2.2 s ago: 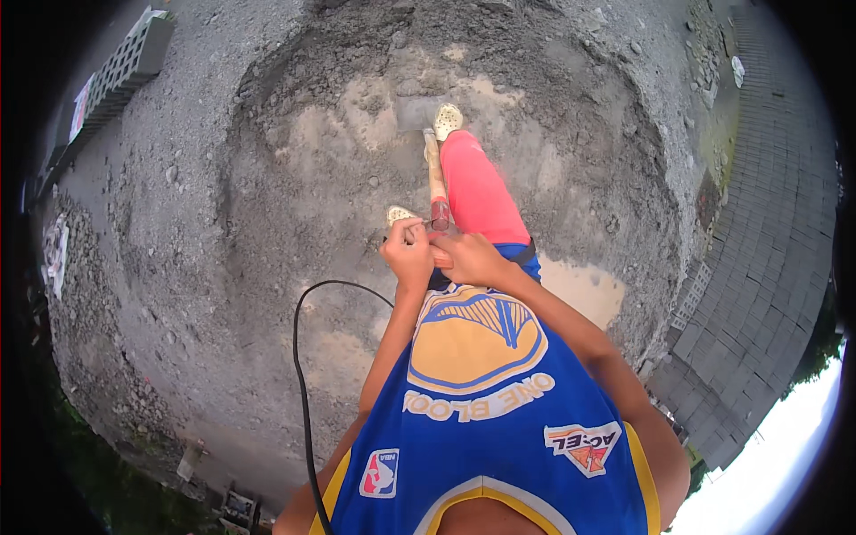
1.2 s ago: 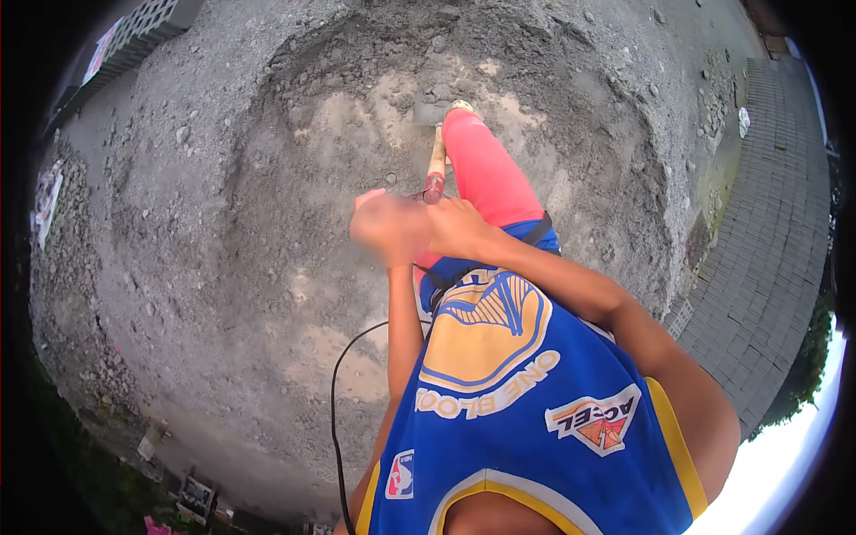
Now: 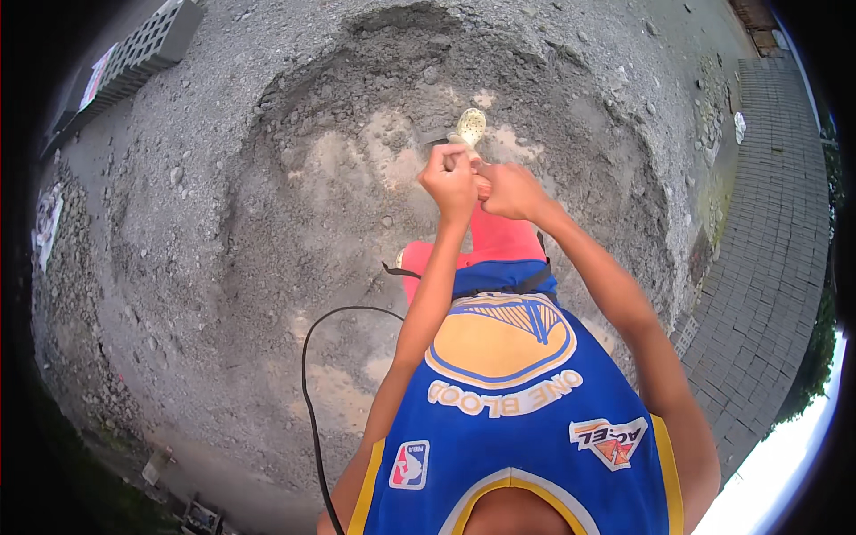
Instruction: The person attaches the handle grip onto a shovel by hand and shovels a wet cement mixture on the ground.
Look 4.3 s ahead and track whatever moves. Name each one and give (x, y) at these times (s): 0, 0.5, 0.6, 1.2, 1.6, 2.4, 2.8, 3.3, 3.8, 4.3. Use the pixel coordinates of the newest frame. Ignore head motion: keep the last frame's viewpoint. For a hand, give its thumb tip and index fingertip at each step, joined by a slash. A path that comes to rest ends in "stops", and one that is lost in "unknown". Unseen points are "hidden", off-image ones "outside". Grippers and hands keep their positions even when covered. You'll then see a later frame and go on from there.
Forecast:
wooden-shafted shovel with red grip: (461, 163) (457, 203) (457, 198) (454, 194) (459, 200) (491, 180) (498, 192) (502, 210) (513, 211) (361, 244)
left hand: (464, 151)/(465, 151) (425, 245)/(425, 243) (423, 240)/(422, 236) (433, 248)/(427, 245) (437, 247)/(432, 245) (516, 218)/(508, 230) (528, 233)/(520, 241) (501, 194)/(499, 201) (524, 205)/(525, 211) (374, 251)/(380, 248)
right hand: (489, 200)/(482, 185) (442, 281)/(446, 273) (441, 274)/(446, 268) (448, 284)/(451, 277) (452, 280)/(453, 274) (552, 242)/(540, 244) (546, 278)/(546, 278) (565, 296)/(565, 300) (603, 293)/(602, 295) (516, 180)/(512, 181)

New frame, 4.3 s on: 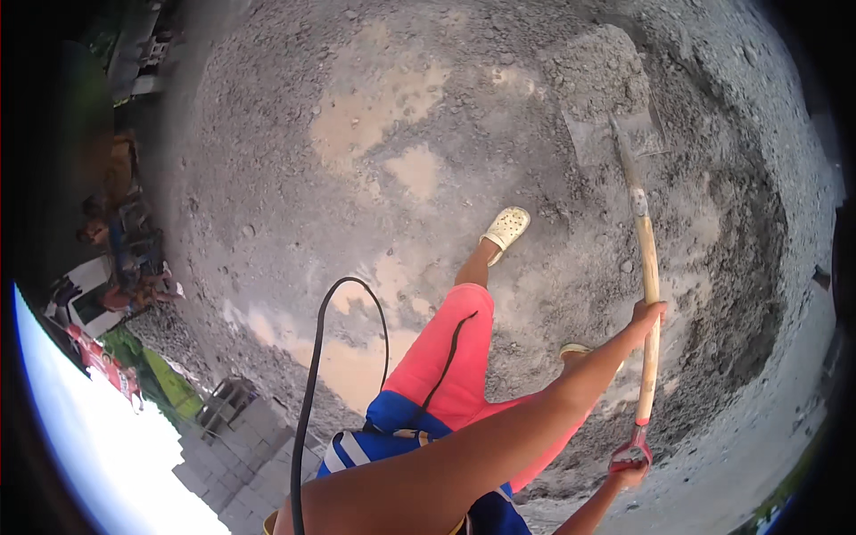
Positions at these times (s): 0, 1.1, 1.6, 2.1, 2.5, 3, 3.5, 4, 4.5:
wooden-shafted shovel with red grip: (649, 261) (473, 236) (508, 333) (591, 368) (614, 458) (663, 511) (683, 526) outside outside
left hand: (659, 300)/(656, 306) (454, 199)/(458, 207) (504, 290)/(499, 292) (602, 337)/(595, 335) (621, 452)/(619, 446) (644, 530)/(648, 516) (685, 526)/(686, 524) (740, 516)/(737, 509) (692, 511)/(686, 512)
right hand: (644, 455)/(644, 450) (539, 359)/(541, 358) (528, 498)/(523, 490) (479, 501)/(483, 486) (480, 532)/(487, 521) outside/(603, 532) (656, 527)/(654, 523) outside unknown

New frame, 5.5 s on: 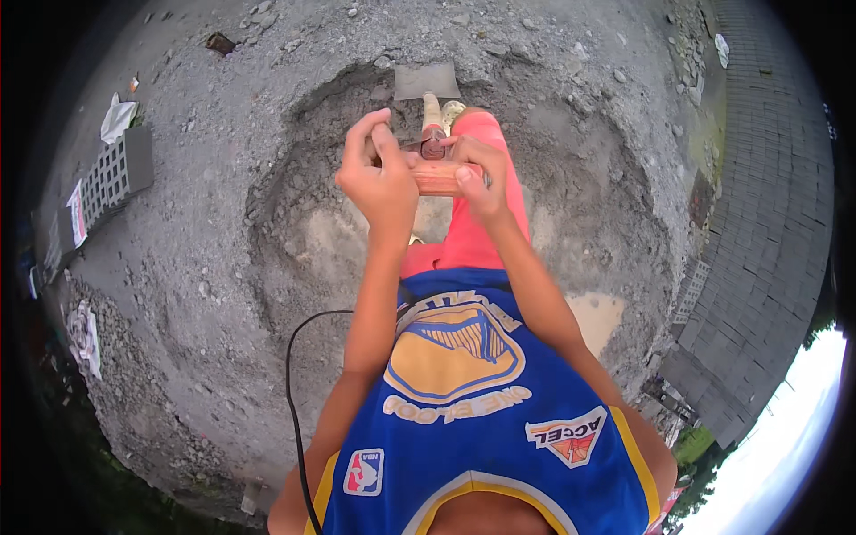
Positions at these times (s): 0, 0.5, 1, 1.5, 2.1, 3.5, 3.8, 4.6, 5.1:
wooden-shafted shovel with red grip: (432, 120) (434, 128) (398, 145) (394, 188) (429, 127) (382, 62) (396, 62) (458, 128) (505, 167)
left hand: (384, 132)/(396, 124) (418, 153)/(424, 152) (348, 198)/(348, 196) (355, 230)/(356, 225) (432, 162)/(435, 161) (351, 171)/(358, 170) (328, 164)/(336, 159) (455, 143)/(464, 147) (501, 151)/(501, 156)
right hand: (466, 172)/(468, 177) (462, 195)/(465, 180) (388, 241)/(392, 231) (401, 263)/(407, 253) (438, 197)/(442, 190) (366, 129)/(376, 127) (385, 123)/(397, 119) (495, 239)/(502, 236) (585, 273)/(585, 272)

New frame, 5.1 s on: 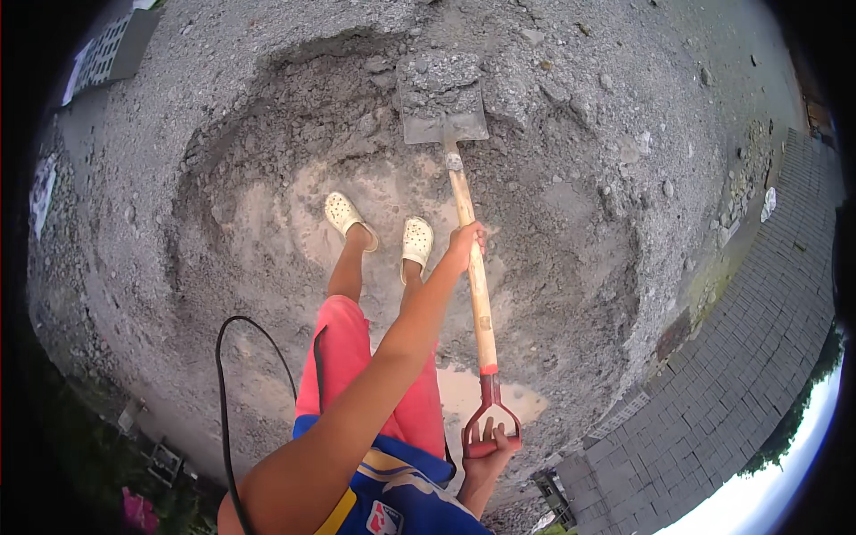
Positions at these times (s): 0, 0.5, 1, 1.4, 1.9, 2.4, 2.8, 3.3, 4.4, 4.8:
wooden-shafted shovel with red grip: (473, 254) (460, 316) (314, 268) (236, 505) (298, 399) (250, 398) (326, 339) (573, 368) (176, 402) (196, 466)
left hand: (481, 226)/(479, 232) (466, 299)/(466, 305) (289, 285)/(299, 285) (243, 496)/(238, 488) (295, 383)/(300, 387) (234, 400)/(240, 401) (295, 315)/(297, 322) (563, 345)/(561, 351) (156, 410)/(159, 408) (202, 475)/(202, 468)
right hand: (502, 436)/(505, 430) (530, 447)/(531, 449) (507, 285)/(514, 289) (255, 494)/(253, 489) (293, 363)/(297, 364) (352, 355)/(355, 351) (482, 378)/(491, 372) (578, 448)/(575, 448) (213, 388)/(215, 378) (195, 450)/(200, 445)

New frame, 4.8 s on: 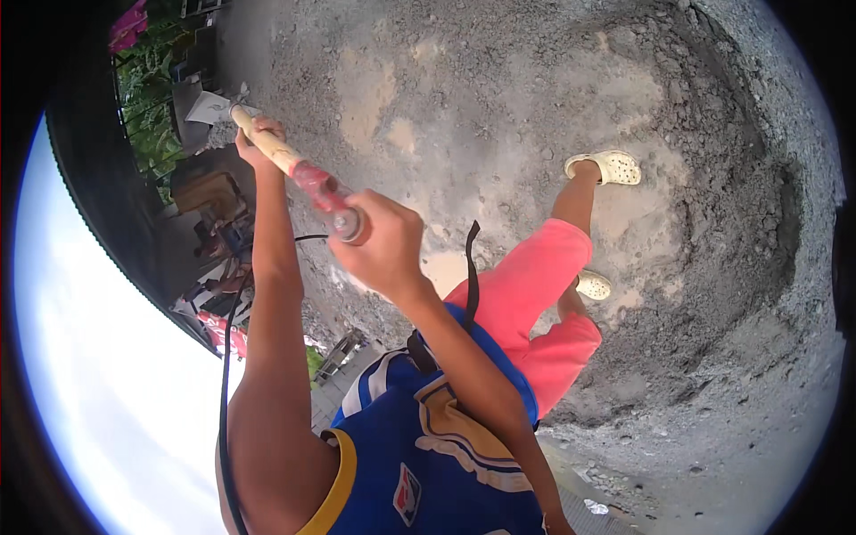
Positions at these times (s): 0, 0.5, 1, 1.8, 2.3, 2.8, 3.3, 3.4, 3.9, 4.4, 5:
wooden-shafted shovel with red grip: (281, 154) (653, 256) (571, 415) (649, 204) (475, 106) (530, 233) (592, 304) (618, 323) (666, 382) (644, 379) (595, 459)
left hand: (253, 131)/(265, 125) (663, 239)/(656, 245) (582, 426)/(576, 425) (654, 172)/(647, 175) (476, 71)/(471, 75) (526, 180)/(523, 182) (604, 260)/(598, 259) (626, 292)/(621, 290) (672, 362)/(668, 358) (630, 362)/(626, 350) (591, 412)/(596, 401)
right hand: (355, 216)/(371, 220) (675, 421)/(670, 413) (458, 460)/(466, 471) (633, 364)/(636, 368) (491, 231)/(518, 215) (548, 375)/(564, 362) (512, 433)/(527, 417) (509, 441)/(526, 424) (508, 467)/(528, 458) (515, 420)/(523, 424) (507, 448)/(520, 441)

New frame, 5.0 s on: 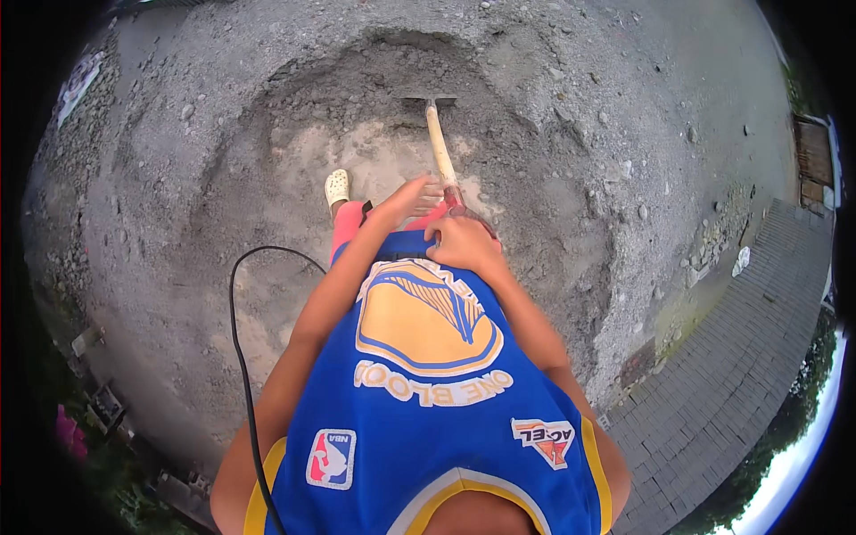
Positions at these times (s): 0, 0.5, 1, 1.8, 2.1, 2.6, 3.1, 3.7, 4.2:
wooden-shafted shovel with red grip: (443, 158) (407, 163) (418, 174) (473, 26) outside outside outside outside outside
left hand: (433, 180)/(442, 183) (429, 140)/(464, 144) (444, 163)/(464, 170) (475, 35)/(484, 41) outside outside outside outside outside
right hand: (436, 250)/(433, 238) (413, 164)/(433, 131) (449, 170)/(475, 144) (484, 42)/(499, 32) outside unknown

